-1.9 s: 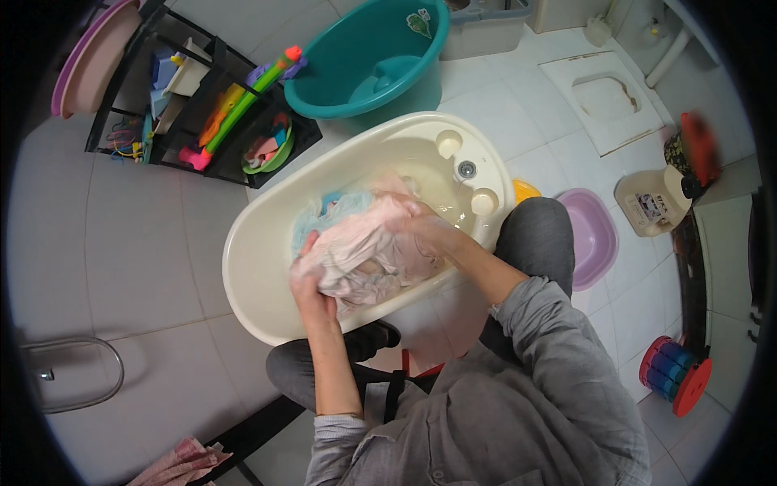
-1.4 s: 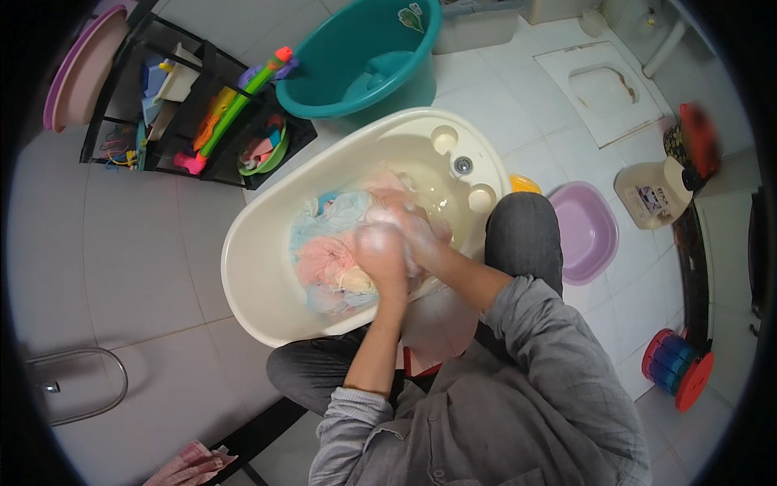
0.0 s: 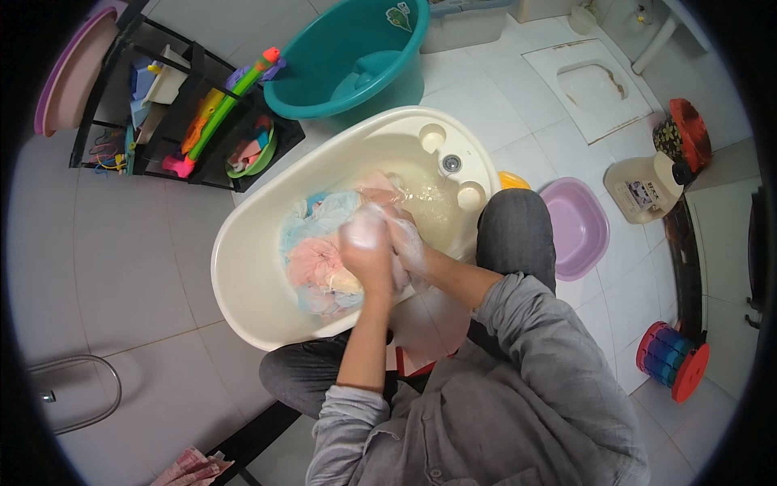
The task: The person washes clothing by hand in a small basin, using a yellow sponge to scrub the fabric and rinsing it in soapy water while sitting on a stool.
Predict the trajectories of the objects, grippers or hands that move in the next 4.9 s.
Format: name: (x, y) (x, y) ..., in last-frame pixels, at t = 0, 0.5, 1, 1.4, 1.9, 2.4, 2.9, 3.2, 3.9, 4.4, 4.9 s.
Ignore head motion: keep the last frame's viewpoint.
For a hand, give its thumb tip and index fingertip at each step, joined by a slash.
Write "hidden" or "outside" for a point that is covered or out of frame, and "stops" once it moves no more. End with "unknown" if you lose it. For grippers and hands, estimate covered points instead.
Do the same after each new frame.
pale pink garment with light blue panel: (391, 243) (377, 247) (381, 250) (379, 258) (363, 267) (390, 238) (382, 225) (391, 241) (396, 237) (383, 240) (336, 227)
left hand: (376, 223)/(361, 212) (338, 233)/(344, 227) (369, 224)/(362, 222) (348, 237)/(349, 235) (351, 269)/(344, 254) (381, 231)/(364, 221) (369, 222)/(368, 220) (378, 220)/(379, 230) (393, 226)/(387, 230) (361, 214)/(353, 211) (308, 221)/(311, 204)
right hand: (378, 211)/(368, 215) (373, 213)/(364, 216) (382, 229)/(369, 227) (363, 233)/(360, 237) (375, 228)/(369, 235) (385, 203)/(378, 206) (387, 203)/(374, 206) (383, 213)/(379, 222) (387, 211)/(376, 222) (381, 189)/(370, 202) (374, 241)/(356, 211)

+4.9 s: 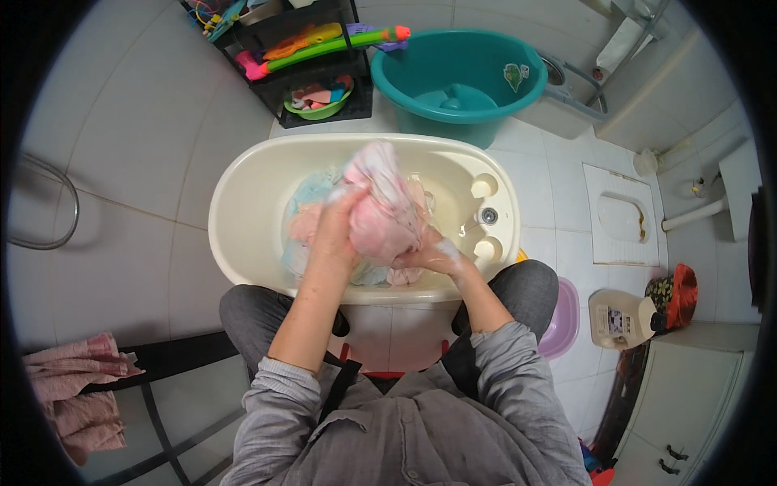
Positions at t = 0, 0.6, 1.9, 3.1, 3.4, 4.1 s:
pale pink garment with light blue panel: (382, 209) (407, 246) (371, 231) (396, 255) (412, 247) (399, 241)
left hand: (369, 188)/(374, 177) (387, 264)/(377, 223) (336, 184)/(349, 184) (381, 220)/(379, 218) (415, 246)/(413, 234) (418, 251)/(409, 230)
right hand: (406, 240)/(403, 206) (425, 223)/(412, 219) (396, 256)/(396, 238) (411, 224)/(404, 226) (430, 206)/(422, 206) (383, 207)/(373, 201)

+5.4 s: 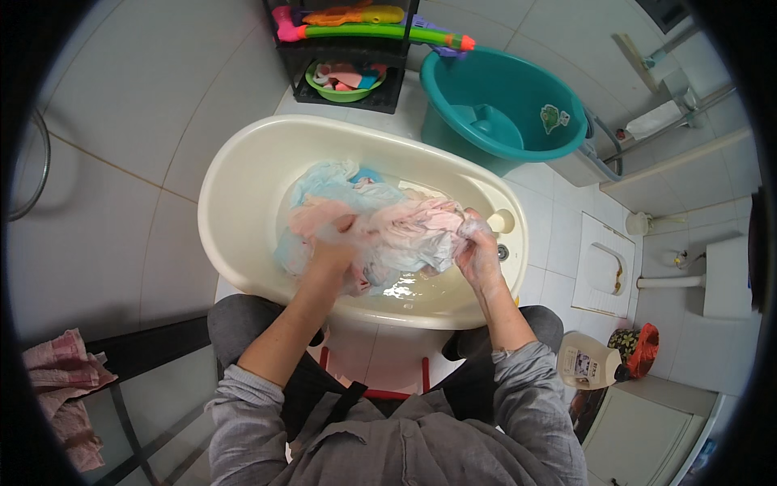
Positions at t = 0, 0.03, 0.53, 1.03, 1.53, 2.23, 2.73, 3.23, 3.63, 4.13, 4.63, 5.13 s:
pale pink garment with light blue panel: (407, 234) (413, 235) (422, 255) (408, 257) (409, 240) (417, 213) (406, 236) (421, 226) (405, 219) (415, 233) (386, 223) (424, 230)
left hand: (373, 231)/(373, 220) (378, 236)/(376, 224) (421, 239)/(410, 228) (403, 226)/(386, 219) (404, 234)/(396, 221) (417, 225)/(415, 198) (403, 228)/(396, 224) (399, 258)/(398, 233) (375, 204)/(374, 186) (434, 248)/(423, 236) (356, 176)/(362, 178) (390, 241)/(397, 208)
right hand: (457, 228)/(449, 215) (460, 223)/(452, 211) (426, 226)/(422, 214) (418, 222)/(408, 219) (417, 236)/(417, 218) (452, 198)/(439, 189) (412, 219)/(399, 212) (449, 199)/(438, 198) (464, 201)/(458, 200) (423, 216)/(410, 208) (406, 244)/(410, 215) (465, 200)/(451, 192)

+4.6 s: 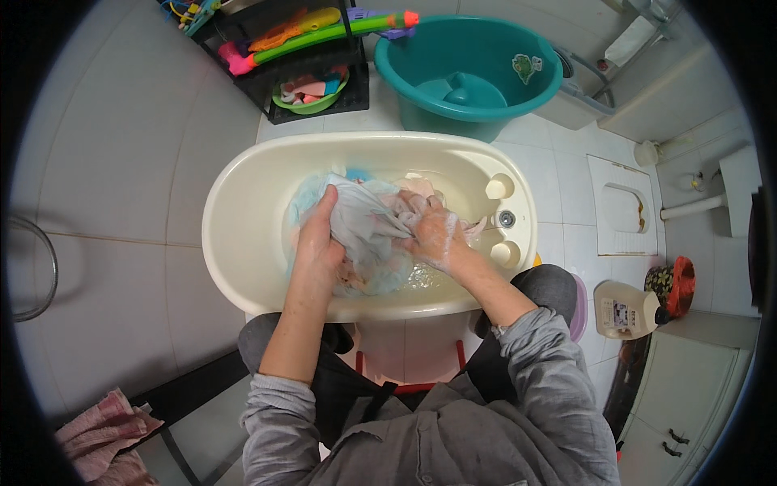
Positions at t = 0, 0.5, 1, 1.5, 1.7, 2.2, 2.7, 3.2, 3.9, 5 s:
pale pink garment with light blue panel: (374, 222) (413, 220) (389, 245) (380, 237) (362, 252) (395, 233) (376, 220) (396, 235) (400, 198) (395, 241)
left hand: (329, 186)/(340, 184) (383, 238)/(381, 204) (382, 208)/(369, 200) (345, 200)/(350, 199) (320, 207)/(345, 203) (374, 213)/(369, 197) (315, 190)/(322, 185) (384, 208)/(376, 215) (420, 241)/(386, 205) (392, 211)/(379, 204)
right hand: (400, 237)/(396, 207) (446, 177)/(430, 174) (403, 215)/(396, 214) (397, 217)/(395, 202) (384, 256)/(383, 232) (402, 212)/(395, 198) (415, 205)/(414, 200) (391, 214)/(389, 216) (426, 164)/(405, 157) (407, 199)/(391, 206)

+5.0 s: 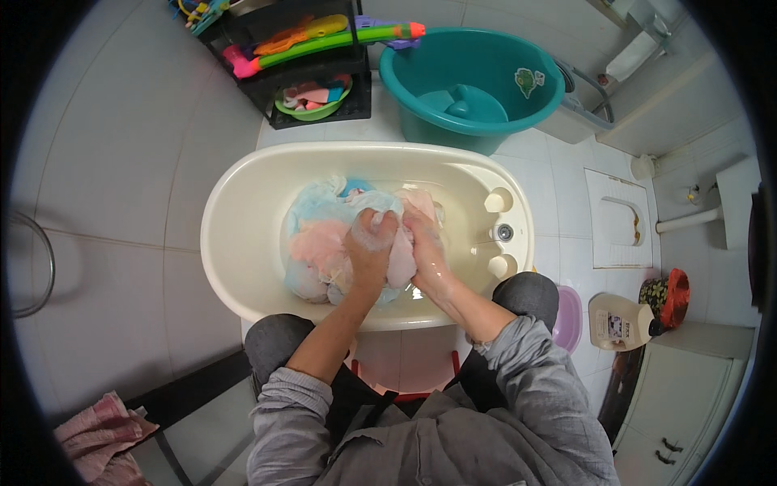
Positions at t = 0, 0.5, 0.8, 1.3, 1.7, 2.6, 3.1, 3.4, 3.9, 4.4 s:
pale pink garment with light blue panel: (398, 253) (413, 265) (415, 273) (412, 249) (412, 230) (421, 223) (434, 198) (426, 204) (389, 250) (397, 250)
left hand: (396, 223)/(383, 215) (434, 273)/(433, 246) (435, 279)/(435, 262) (432, 256)/(410, 233) (421, 242)/(404, 215) (412, 258)/(384, 227) (410, 239)/(391, 228) (390, 237)/(380, 233) (370, 210)/(378, 204) (389, 246)/(387, 232)
right hand: (412, 211)/(395, 217) (411, 220)/(410, 208) (401, 227)/(390, 224) (412, 206)/(407, 198) (435, 198)/(428, 198) (429, 196)/(425, 189) (458, 192)/(453, 171) (452, 195)/(453, 166) (424, 223)/(427, 191) (421, 229)/(424, 229)

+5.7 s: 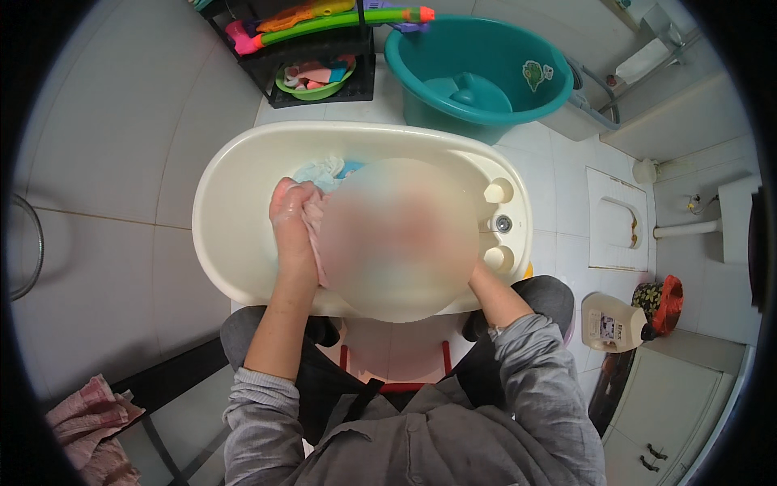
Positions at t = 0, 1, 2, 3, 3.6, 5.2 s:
pale pink garment with light blue panel: (340, 231) (405, 238) (396, 248) (423, 208) (412, 242) (397, 236)
left hand: (305, 182)/(302, 196) (415, 219)/(401, 226) (374, 192)/(365, 212) (409, 224)/(405, 191) (420, 216)/(399, 216) (393, 219)/(388, 201)
right hand: (409, 236)/(415, 235) (413, 194)/(405, 195) (400, 207)/(393, 208) (450, 179)/(443, 178) (420, 194)/(411, 196) (417, 222)/(422, 187)

